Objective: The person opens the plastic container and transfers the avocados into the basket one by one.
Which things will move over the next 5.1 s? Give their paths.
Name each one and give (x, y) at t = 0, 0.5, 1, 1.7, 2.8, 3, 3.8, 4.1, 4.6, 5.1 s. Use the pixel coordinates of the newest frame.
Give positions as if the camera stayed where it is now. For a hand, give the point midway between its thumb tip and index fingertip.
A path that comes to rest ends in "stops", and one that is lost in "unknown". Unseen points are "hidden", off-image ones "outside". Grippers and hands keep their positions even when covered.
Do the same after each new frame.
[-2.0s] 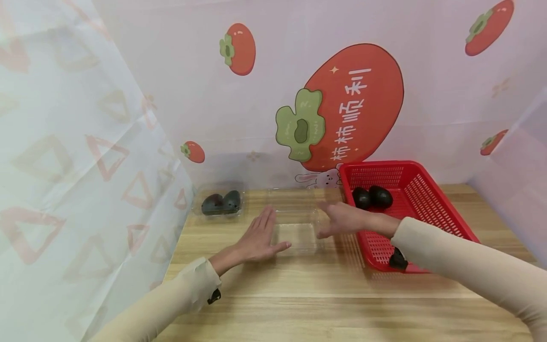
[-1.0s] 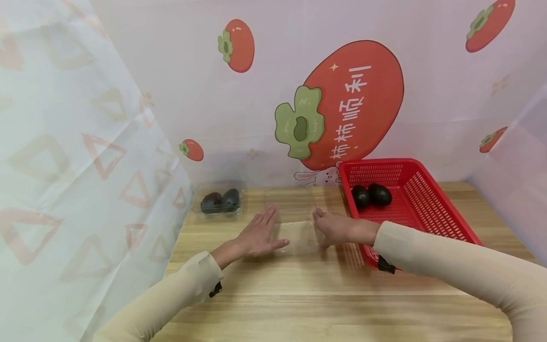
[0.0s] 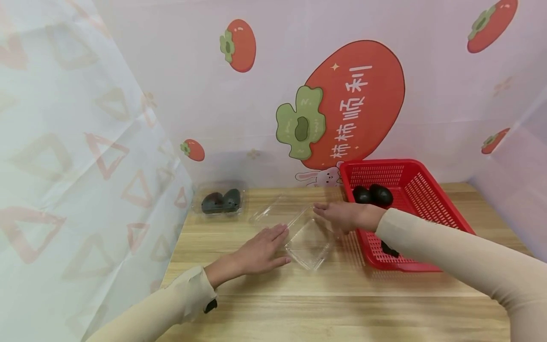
empty clear plastic clamshell container: (298, 233) (299, 235) (300, 237) (300, 242) (280, 247) (275, 247) (247, 247) (237, 247) (223, 249) (220, 249)
left hand: (290, 246) (296, 231) (300, 230) (295, 239) (269, 249) (262, 249) (232, 248) (221, 249) (208, 251) (204, 251)
right hand: (326, 223) (320, 225) (324, 252) (326, 247) (299, 237) (293, 237) (265, 236) (254, 236) (240, 237) (236, 236)

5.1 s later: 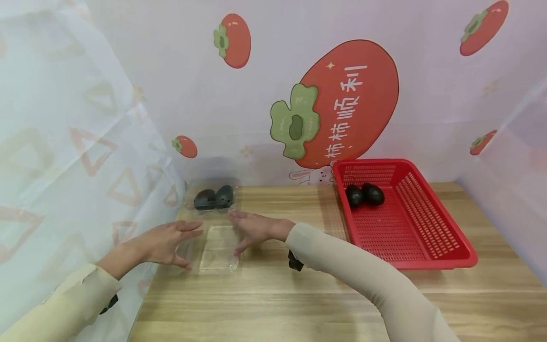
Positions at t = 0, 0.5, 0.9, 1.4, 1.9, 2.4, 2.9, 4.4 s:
clear plastic clamshell container with two avocados: (214, 198) (214, 198) (214, 198) (214, 198) (213, 197) (213, 198) (213, 198) (247, 192)
left hand: (196, 250) (199, 238) (187, 203) (183, 185) (185, 186) (189, 189) (194, 196) (221, 187)
right hand: (229, 234) (223, 221) (232, 197) (241, 189) (238, 191) (233, 193) (233, 193) (267, 196)

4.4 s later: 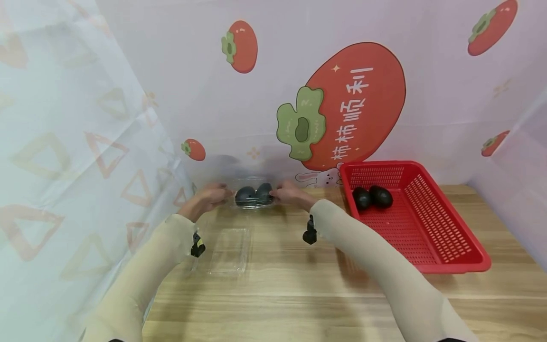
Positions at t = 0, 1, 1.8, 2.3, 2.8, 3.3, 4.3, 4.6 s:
clear plastic clamshell container with two avocados: (254, 194) (281, 204) (295, 219) (297, 223) stops
left hand: (229, 189) (255, 203) (271, 222) (269, 222) (268, 222) (264, 227) (270, 249) (270, 249)
right hand: (273, 198) (304, 209) (320, 226) (322, 230) (323, 230) (306, 220) (273, 237) (273, 242)

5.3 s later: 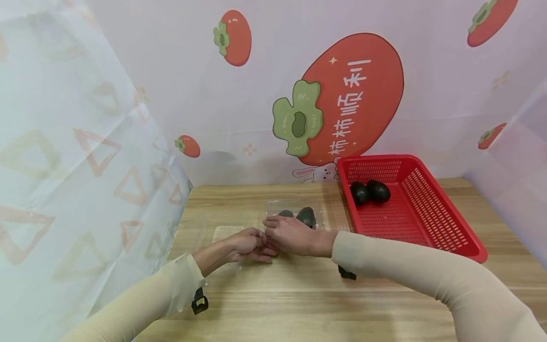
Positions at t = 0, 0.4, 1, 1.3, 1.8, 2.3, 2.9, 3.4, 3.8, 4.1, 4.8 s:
left hand: (269, 245) (270, 245) (269, 244) (268, 243) (266, 245) (265, 244) (263, 243) (285, 224) (305, 229) (312, 232) (319, 236)
right hand: (267, 240) (268, 242) (269, 239) (269, 237) (267, 235) (267, 233) (294, 213) (327, 218) (336, 229) (331, 236) (323, 240)

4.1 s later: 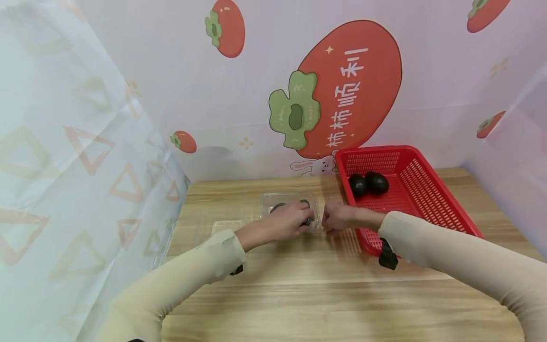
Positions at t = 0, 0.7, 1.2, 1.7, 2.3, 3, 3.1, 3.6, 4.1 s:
left hand: (310, 226) (318, 230) (319, 230) (317, 230) (317, 228) (317, 229) (318, 229) (318, 223) (307, 211)
right hand: (330, 230) (322, 234) (320, 233) stops

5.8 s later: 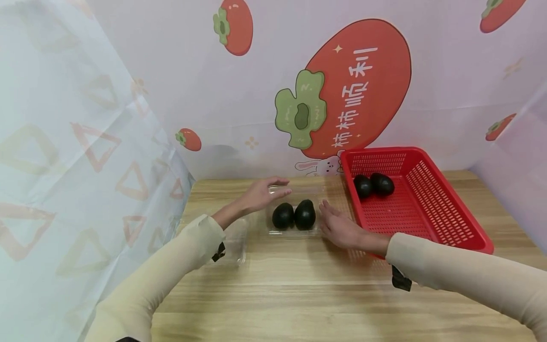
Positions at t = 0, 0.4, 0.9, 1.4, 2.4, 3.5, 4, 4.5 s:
left hand: (290, 187) (285, 176) (277, 165) (273, 163) (268, 166) (276, 188) (277, 191) (279, 194)
right hand: (321, 215) (319, 217) (318, 219) (319, 223) (320, 230) stops

